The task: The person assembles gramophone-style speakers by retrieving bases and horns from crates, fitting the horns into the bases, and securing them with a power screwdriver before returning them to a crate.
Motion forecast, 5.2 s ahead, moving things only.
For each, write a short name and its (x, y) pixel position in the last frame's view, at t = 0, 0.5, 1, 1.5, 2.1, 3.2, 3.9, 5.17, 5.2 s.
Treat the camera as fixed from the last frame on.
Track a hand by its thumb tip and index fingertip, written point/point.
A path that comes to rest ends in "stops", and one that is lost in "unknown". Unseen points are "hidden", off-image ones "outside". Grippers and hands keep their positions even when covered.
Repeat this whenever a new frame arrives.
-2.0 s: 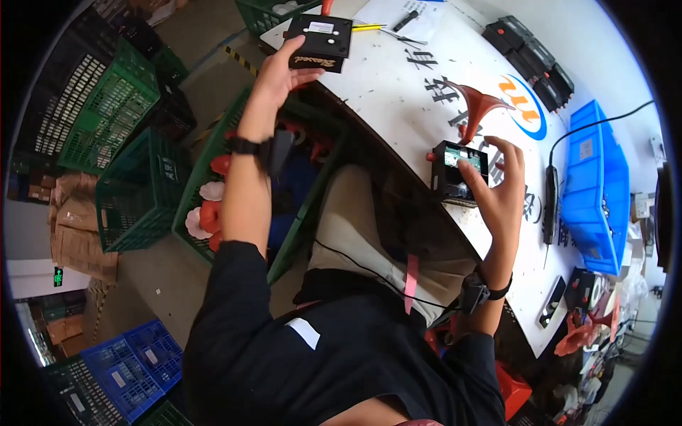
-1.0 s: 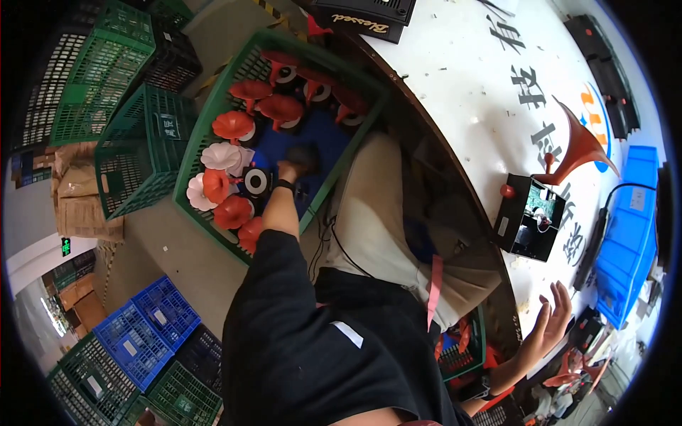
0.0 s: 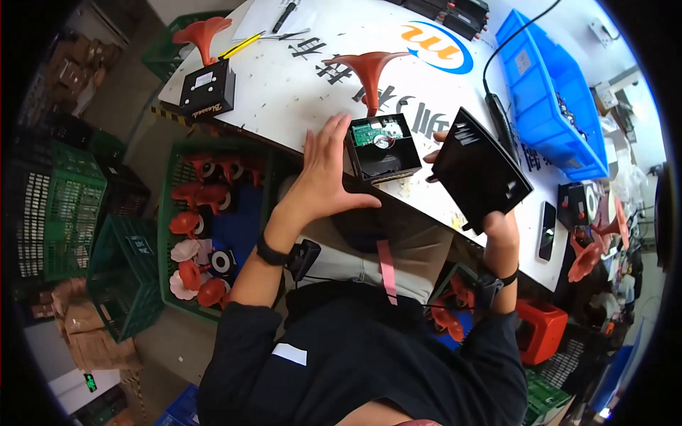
black gramophone speaker with red horn: (379, 133) (424, 152) (429, 165) (424, 166) (424, 164) (451, 196) (449, 208) (478, 186) (479, 187)
black square bottom cover: (480, 170) (459, 160) (450, 180) (446, 181) (447, 178) (462, 222) hidden (474, 221) (476, 223)
left hand: (370, 179)/(346, 118) (419, 235)/(405, 117) (424, 251)/(403, 123) (414, 251)/(396, 122) (415, 253)/(397, 120) (410, 270)/(453, 245) (415, 258)/(415, 192) (446, 245)/(451, 182) (447, 244)/(452, 180)
right hand: (498, 219)/(457, 126) (455, 249)/(451, 113) (446, 277)/(445, 130) (444, 276)/(440, 135) (445, 278)/(439, 132) (521, 157)/(448, 144) (504, 178)/(446, 174) (529, 203)/(483, 145) (531, 203)/(487, 144)

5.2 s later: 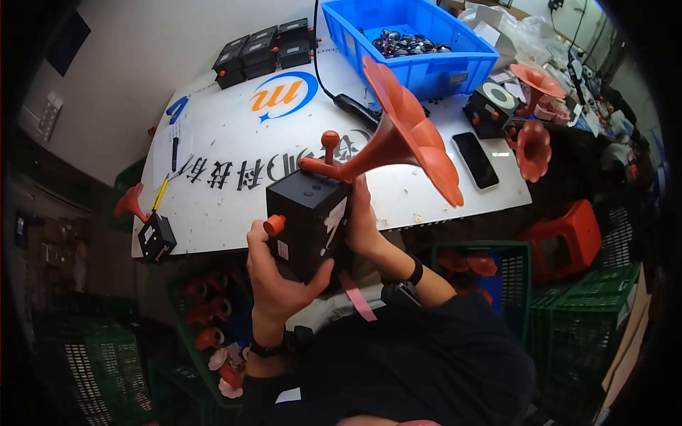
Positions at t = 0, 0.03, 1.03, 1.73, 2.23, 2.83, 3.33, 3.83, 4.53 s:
black gramophone speaker with red horn: (152, 228) (152, 228) (140, 228) (132, 209) (172, 241) (227, 241) (238, 248) (279, 234) (274, 257)
black gramophone speaker with red horn: (320, 197) (321, 198) (497, 274) (522, 265) (532, 256) (507, 308) (483, 331) (501, 320) (515, 261)
black square bottom cover: (334, 226) (335, 226) (473, 283) hidden hidden hidden hidden hidden hidden
left hand: (327, 259)/(276, 219) (326, 258)/(275, 218) (124, 209)/(131, 216) (124, 193)/(122, 193) (160, 220)/(159, 210) (237, 237)/(227, 221) (241, 245)/(235, 216) (305, 215)/(288, 214) (291, 251)/(281, 228)
right hand: (366, 174)/(308, 162) (365, 173)/(309, 159) (517, 267)/(517, 259) (493, 269)/(501, 262) (513, 265)/(509, 263) (479, 342)/(480, 340) (444, 365)/(451, 361) (478, 344)/(475, 346) (508, 269)/(506, 270)

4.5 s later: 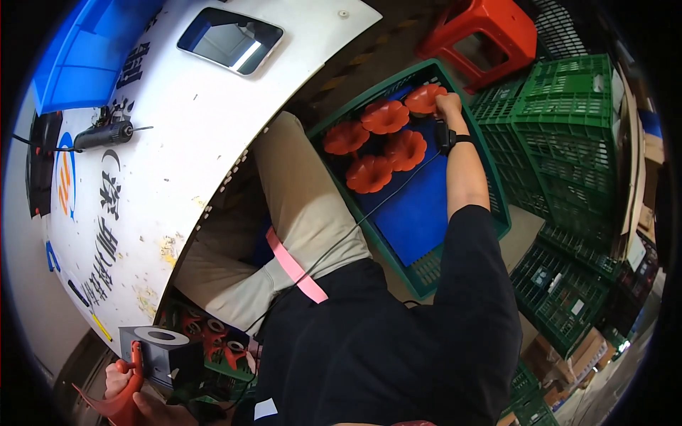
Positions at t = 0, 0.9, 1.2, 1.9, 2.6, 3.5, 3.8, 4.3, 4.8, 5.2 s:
black gramophone speaker with red horn: (150, 360) (200, 319) (358, 232) (340, 187) (440, 188) (445, 124) hidden hidden hidden hidden
black gramophone speaker with red horn: hidden hidden hidden hidden hidden hidden (270, 357) (272, 339) (213, 390) (192, 389)
left hand: (136, 388)/(122, 370) (196, 356)/(163, 311) (315, 186)/(375, 142) (348, 181)/(343, 168) (439, 234)/(448, 209) (207, 333)/(203, 324) (260, 339)/(263, 342) (266, 317)/(270, 336) (248, 354)/(207, 368) (309, 358)/(297, 355)
right hand: (432, 96)/(431, 97) (418, 137)/(414, 138) (501, 187)/(458, 128) (372, 231)/(351, 190) (482, 202)/(471, 186) (445, 120)/(449, 110) (363, 103)/(366, 98) (227, 225)/(230, 220) (190, 373)/(200, 362) (141, 357)/(158, 349)

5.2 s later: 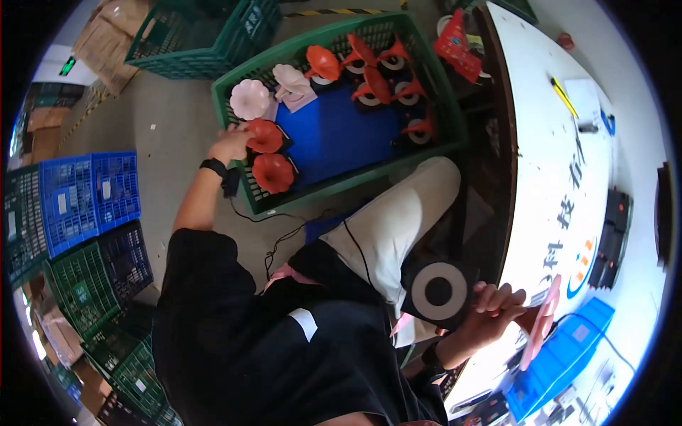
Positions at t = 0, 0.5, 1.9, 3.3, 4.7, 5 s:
black gramophone speaker with red horn: (467, 298) (520, 356) (480, 383) (492, 329) (502, 324) (501, 314)
small round speaker driver: hidden (379, 135) (558, 353) hidden hidden hidden
left hand: (241, 153)/(253, 136) (371, 147)/(382, 138) (540, 351)/(572, 351) (448, 282)/(468, 239) unknown
right hand: (526, 310)/(502, 306) (546, 379)/(535, 379) (498, 393)/(490, 389) (545, 344)/(534, 329) (533, 329)/(545, 321) (539, 320)/(542, 311)

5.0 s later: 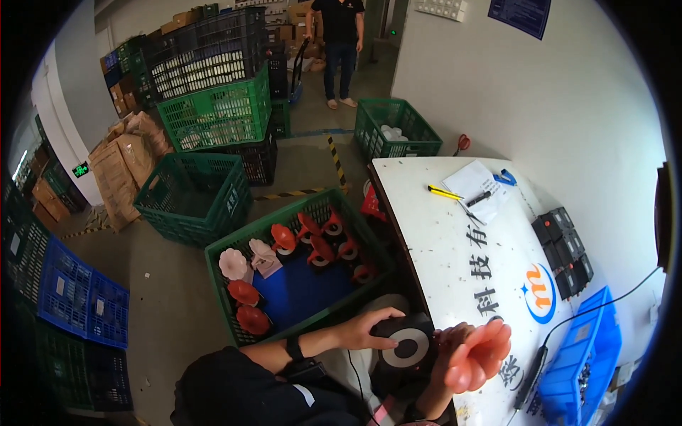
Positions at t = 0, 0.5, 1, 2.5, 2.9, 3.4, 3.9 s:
black gramophone speaker with red horn: (428, 345) (424, 355) (427, 346) (439, 356) (491, 369) (487, 369) (506, 304)
black gramophone speaker with red horn: (245, 293) (245, 293) (245, 293) (245, 293) (243, 294) (242, 292) (253, 271)
left hand: (396, 349)/(406, 321) (379, 361)/(409, 340) (377, 343)/(413, 333) (352, 308)/(359, 277) (260, 317)/(248, 295) (252, 301)/(249, 286) (228, 257)/(226, 261)
right hand: (493, 343)/(483, 334) (463, 338)/(455, 345) (464, 335)/(456, 342) (480, 343)/(470, 355) (531, 373)/(514, 380) (522, 370)/(515, 374) (531, 309)/(519, 311)

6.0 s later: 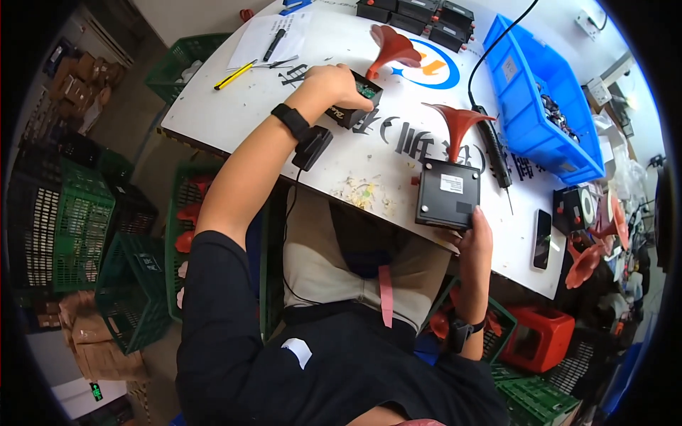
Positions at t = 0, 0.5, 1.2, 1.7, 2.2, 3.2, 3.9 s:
black gramophone speaker with red horn: (362, 92) (356, 94) (444, 286) (478, 326) (465, 290) (454, 263) (460, 376)
left hand: (361, 115)/(340, 75) (348, 119)/(343, 99) (391, 323)/(414, 230) (436, 343)/(461, 285) (439, 295)/(468, 274) (409, 248)/(444, 266) (461, 328)/(446, 339)
right hand: (477, 208)/(461, 204) (463, 214)/(479, 193) (530, 284)/(507, 262) (516, 352)/(518, 323) (499, 285)/(502, 262) (480, 254)/(493, 223) (463, 400)/(471, 390)

